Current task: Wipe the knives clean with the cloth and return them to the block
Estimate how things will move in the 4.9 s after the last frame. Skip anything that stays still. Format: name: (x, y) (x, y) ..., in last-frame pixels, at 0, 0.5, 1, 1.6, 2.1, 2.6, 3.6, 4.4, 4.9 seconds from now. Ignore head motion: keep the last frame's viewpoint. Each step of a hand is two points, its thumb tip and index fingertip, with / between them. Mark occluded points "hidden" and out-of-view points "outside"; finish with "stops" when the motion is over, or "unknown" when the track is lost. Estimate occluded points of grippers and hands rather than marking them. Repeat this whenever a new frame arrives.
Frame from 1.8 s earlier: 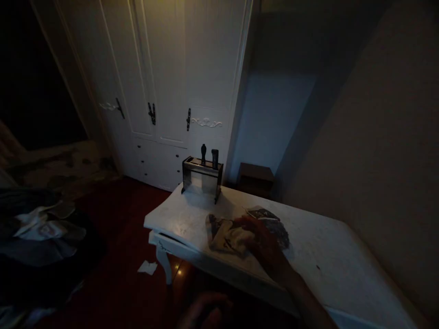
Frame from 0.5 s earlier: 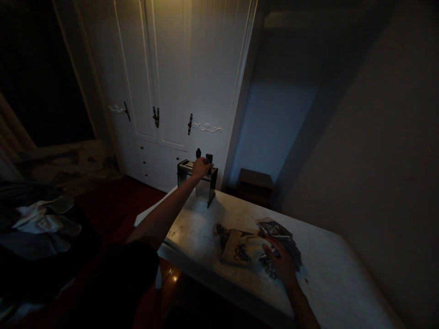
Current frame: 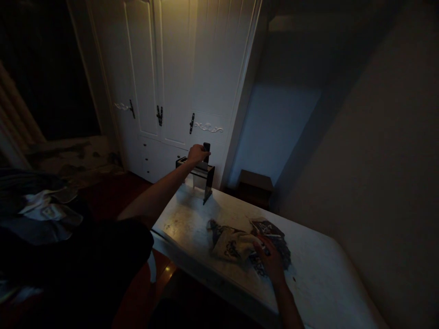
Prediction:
steel cleaver with black handle: (205, 163) (220, 129) (294, 207) (248, 208) (249, 206) (263, 205) (279, 214) (263, 201) (260, 202)
beige and grey patterned cloth: (246, 245) (246, 245) (246, 248) (251, 248) (252, 251) (256, 251) (262, 249) (274, 246) (251, 244)
left hand: (210, 155)/(206, 156) (221, 101)/(209, 101) (224, 172)/(217, 169) (221, 219)/(218, 214) (231, 224)/(227, 216) (243, 225)/(240, 219) (260, 231)/(253, 238) (250, 219)/(241, 229) (249, 223)/(242, 231)
right hand: (256, 244)/(256, 238) (256, 243)/(255, 237) (263, 250)/(259, 241) (272, 247)/(282, 247) (285, 245)/(283, 247) unknown

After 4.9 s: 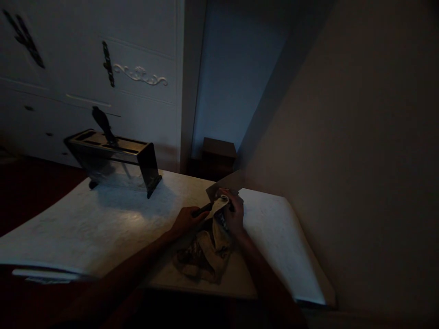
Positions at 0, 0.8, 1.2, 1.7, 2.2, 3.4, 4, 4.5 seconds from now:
steel cleaver with black handle: (218, 189) (220, 198) (220, 197) (221, 191) (220, 187) (217, 187) (216, 192) (223, 189)
beige and grey patterned cloth: (209, 242) (221, 227) (223, 225) (223, 226) (213, 242) (210, 246) (218, 234) (214, 241)
right hand: (223, 202)/(221, 192) (239, 195)/(241, 188) (244, 196)/(244, 189) (246, 197)/(245, 195) (231, 200)/(231, 201) (230, 200)/(230, 201) (243, 198)/(245, 195) (216, 205)/(212, 193)

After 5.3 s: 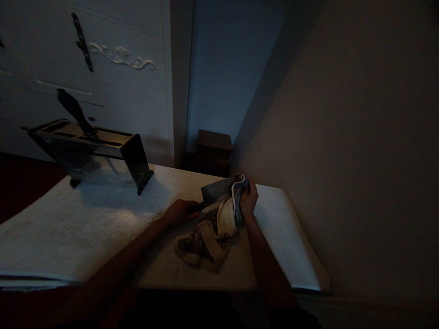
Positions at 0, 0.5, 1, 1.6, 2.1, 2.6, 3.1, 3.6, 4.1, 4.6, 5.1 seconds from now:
steel cleaver with black handle: (215, 192) (214, 189) (204, 173) (209, 175) (210, 177) (208, 176) (216, 172) (213, 176) (204, 173) (212, 182) (209, 192)
beige and grey patterned cloth: (218, 227) (220, 228) (217, 231) (205, 249) (205, 253) (204, 251) (203, 250) (201, 255) (203, 247) (201, 248) (210, 241)
left hand: (199, 212)/(198, 210) (198, 209)/(197, 208) (198, 198)/(193, 203) (201, 204)/(199, 201) (202, 203)/(200, 203) (198, 197)/(200, 198) (195, 197)/(203, 201) (192, 191)/(194, 208) (187, 185)/(188, 204) (193, 194)/(188, 211) (190, 199)/(183, 214)
right hand: (246, 188)/(245, 177) (245, 191)/(244, 184) (241, 189)/(240, 184) (218, 199)/(216, 189) (213, 205)/(206, 202) (216, 202)/(214, 193) (222, 201)/(224, 188) (211, 205)/(202, 198) (230, 194)/(231, 189) (216, 199)/(218, 197) (233, 193)/(234, 191)

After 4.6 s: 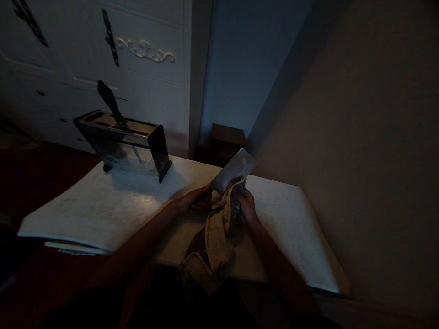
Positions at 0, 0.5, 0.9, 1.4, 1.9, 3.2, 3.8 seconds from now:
steel cleaver with black handle: (229, 174) (226, 183) (227, 185) (227, 195) (225, 192) (229, 174) (221, 167)
beige and grey patterned cloth: (217, 236) (225, 230) (241, 218) (237, 225) (238, 225) (231, 235) (228, 238)
left hand: (210, 184)/(205, 200) (209, 189)/(200, 202) (209, 190)/(199, 202) (211, 202)/(199, 206) (210, 201)/(198, 204) (218, 197)/(210, 200) (212, 181)/(211, 197)
right hand: (233, 191)/(234, 189) (250, 186)/(249, 185) (273, 184)/(275, 181) (260, 184)/(270, 174) (259, 183)/(258, 181) (233, 192)/(234, 187) (233, 198)/(236, 189)

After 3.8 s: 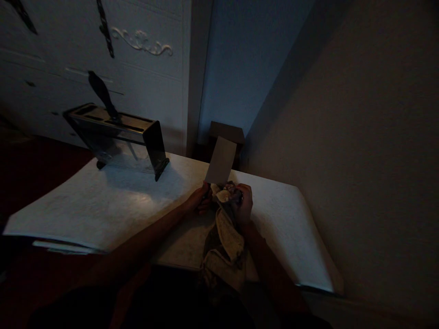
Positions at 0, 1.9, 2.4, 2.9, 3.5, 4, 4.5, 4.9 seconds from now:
steel cleaver with black handle: (219, 165) (219, 166) (230, 174) (230, 184) (217, 165) (212, 160) (214, 162) (212, 158)
beige and grey patterned cloth: (225, 238) (227, 227) (223, 230) (229, 227) (246, 205) (237, 220) (237, 217) (232, 218)
left hand: (210, 180)/(209, 196) (205, 179)/(205, 196) (214, 190)/(210, 205) (214, 193)/(204, 204) (206, 180)/(200, 192) (201, 175)/(197, 189) (204, 176)/(198, 189) (200, 174)/(198, 188)
right hand: (230, 198)/(234, 189) (247, 184)/(243, 185) (231, 192)/(233, 190) (251, 184)/(245, 184) (271, 181)/(277, 180) (248, 206)/(241, 199) (249, 199)/(260, 174) (235, 198)/(238, 180)

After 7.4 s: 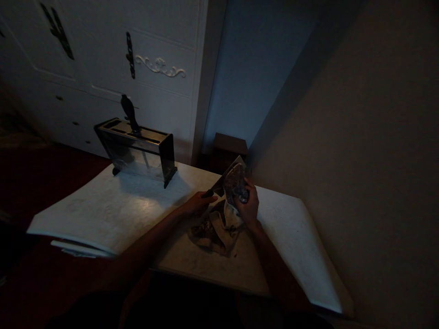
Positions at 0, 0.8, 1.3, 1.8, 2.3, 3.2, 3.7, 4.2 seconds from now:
steel cleaver with black handle: (224, 179) (227, 191) (229, 187) (230, 194) (231, 189) (218, 171) (213, 167) (224, 174)
beige and grey patterned cloth: (224, 216) (225, 218) (227, 218) (228, 220) (226, 219) (212, 230) (211, 230) (207, 238)
left hand: (218, 197)/(209, 201) (218, 208)/(213, 211) (218, 205)/(212, 209) (218, 213)/(212, 215) (218, 208)/(209, 211) (207, 185)/(207, 199) (197, 177)/(206, 194) (212, 193)/(213, 199)
right hand: (237, 195)/(243, 187) (248, 192)/(252, 176) (257, 190)/(257, 181) (257, 191)/(259, 176) (253, 191)/(253, 181) (230, 205)/(222, 195) (230, 202)/(230, 185) (223, 205)/(217, 191)

